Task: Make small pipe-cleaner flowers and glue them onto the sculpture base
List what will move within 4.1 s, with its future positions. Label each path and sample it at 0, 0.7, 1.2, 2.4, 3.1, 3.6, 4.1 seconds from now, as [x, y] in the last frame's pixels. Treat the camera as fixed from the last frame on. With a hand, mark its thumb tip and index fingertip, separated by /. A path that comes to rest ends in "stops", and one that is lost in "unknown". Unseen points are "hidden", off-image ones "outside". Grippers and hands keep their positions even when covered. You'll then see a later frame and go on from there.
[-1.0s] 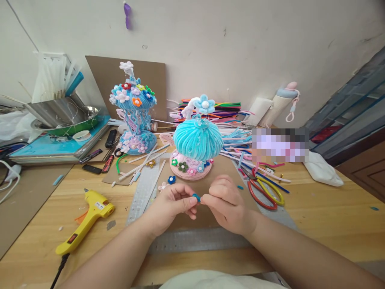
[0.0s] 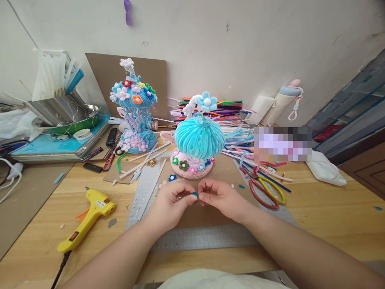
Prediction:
left hand: [198, 196]/[197, 199] [198, 200]/[201, 203] [198, 196]/[199, 199] [193, 198]/[192, 206] [193, 202]/[194, 209] [197, 196]/[197, 195] [200, 198]/[197, 194]
right hand: [197, 196]/[200, 198] [200, 198]/[203, 201] [201, 193]/[202, 201] [197, 189]/[203, 201] [195, 191]/[204, 202] [203, 182]/[204, 196] [199, 189]/[202, 199]

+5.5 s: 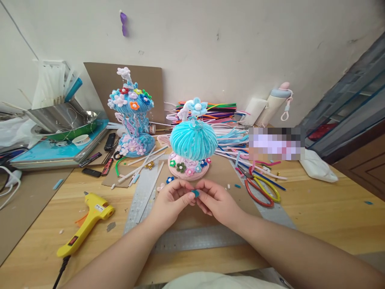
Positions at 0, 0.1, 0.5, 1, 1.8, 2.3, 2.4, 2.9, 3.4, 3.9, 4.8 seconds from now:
small teal pipe-cleaner flower: [196, 193] [195, 194] [194, 198] [194, 194] [196, 204] [195, 212] [195, 213] [196, 222] [193, 195] [193, 191] [195, 194]
left hand: [196, 194]/[193, 190] [195, 193]/[192, 191] [192, 191]/[191, 191] [194, 193]/[192, 192] [196, 198]/[190, 197] [197, 208]/[191, 201] [197, 211]/[193, 203] [197, 216]/[195, 211] [192, 192]/[190, 193] [195, 194]/[191, 191] [195, 195]/[192, 193]
right hand: [194, 190]/[195, 195] [194, 189]/[194, 193] [194, 193]/[194, 197] [193, 190]/[193, 193] [194, 198]/[195, 201] [195, 207]/[196, 202] [195, 209]/[195, 203] [194, 214]/[196, 209] [196, 196]/[196, 196] [196, 192]/[194, 193] [194, 191]/[197, 195]

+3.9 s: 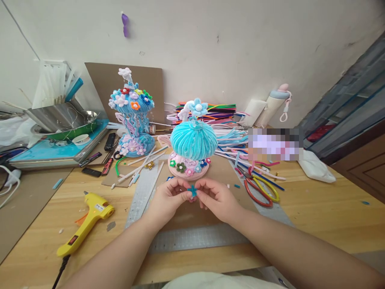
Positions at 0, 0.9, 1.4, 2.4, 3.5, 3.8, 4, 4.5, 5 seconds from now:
left hand: [195, 193]/[191, 190] [195, 195]/[193, 193] [197, 198]/[193, 193] [194, 192]/[195, 196] [197, 193]/[196, 194] [195, 193]/[197, 194] [195, 196]/[198, 195] [195, 193]/[197, 198] [194, 192]/[195, 197]
right hand: [196, 192]/[195, 193] [194, 191]/[197, 194] [197, 191]/[198, 195] [197, 193]/[194, 194] [198, 196]/[197, 202] [199, 196]/[200, 203] [198, 194]/[201, 199] [197, 191]/[196, 196] [198, 196]/[197, 197]

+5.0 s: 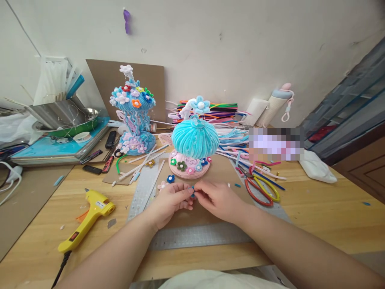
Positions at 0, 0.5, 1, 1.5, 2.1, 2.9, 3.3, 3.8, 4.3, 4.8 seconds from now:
right hand: [199, 194]/[197, 196] [197, 193]/[199, 195] [197, 190]/[193, 193] [199, 193]/[195, 195] [195, 189]/[199, 192] [196, 189]/[195, 193] [198, 189]/[196, 192] [196, 187]/[196, 193] [194, 190]/[193, 193] [198, 193]/[195, 196]

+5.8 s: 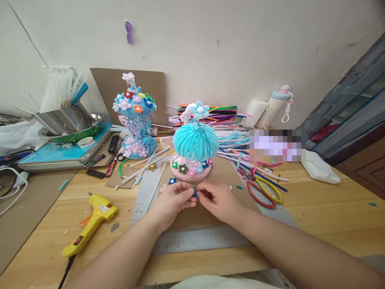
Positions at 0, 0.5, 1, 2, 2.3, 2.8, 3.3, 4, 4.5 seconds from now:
small teal pipe-cleaner flower: [195, 193] [193, 199] [194, 197] [194, 201] [194, 203] [195, 196] [194, 201] [197, 197] [196, 195]
left hand: [196, 191]/[193, 191] [198, 198]/[194, 203] [201, 198]/[196, 201] [196, 197]/[194, 195] [196, 195]/[193, 198] [195, 193]/[196, 196] [197, 199]/[194, 204] [199, 198]/[196, 201] [197, 194]/[195, 196]
right hand: [199, 193]/[198, 197] [198, 199]/[194, 203] [200, 200]/[199, 206] [198, 197]/[196, 200] [196, 199]/[197, 202] [197, 194]/[199, 197] [199, 198]/[197, 203] [200, 199]/[202, 201] [199, 186]/[201, 194]

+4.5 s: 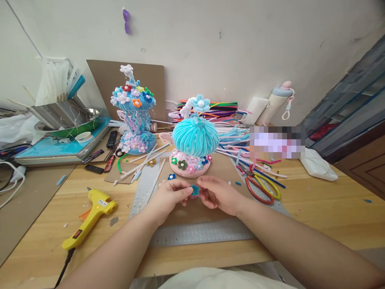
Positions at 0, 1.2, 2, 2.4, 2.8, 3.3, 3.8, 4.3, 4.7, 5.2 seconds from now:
right hand: [198, 182]/[200, 190] [195, 191]/[195, 188] [194, 189]/[197, 192] [198, 195]/[198, 198] [197, 193]/[198, 198] [195, 193]/[197, 198] [194, 188]/[195, 196] [194, 193]/[197, 202] [198, 193]/[200, 203] [195, 191]/[194, 193]

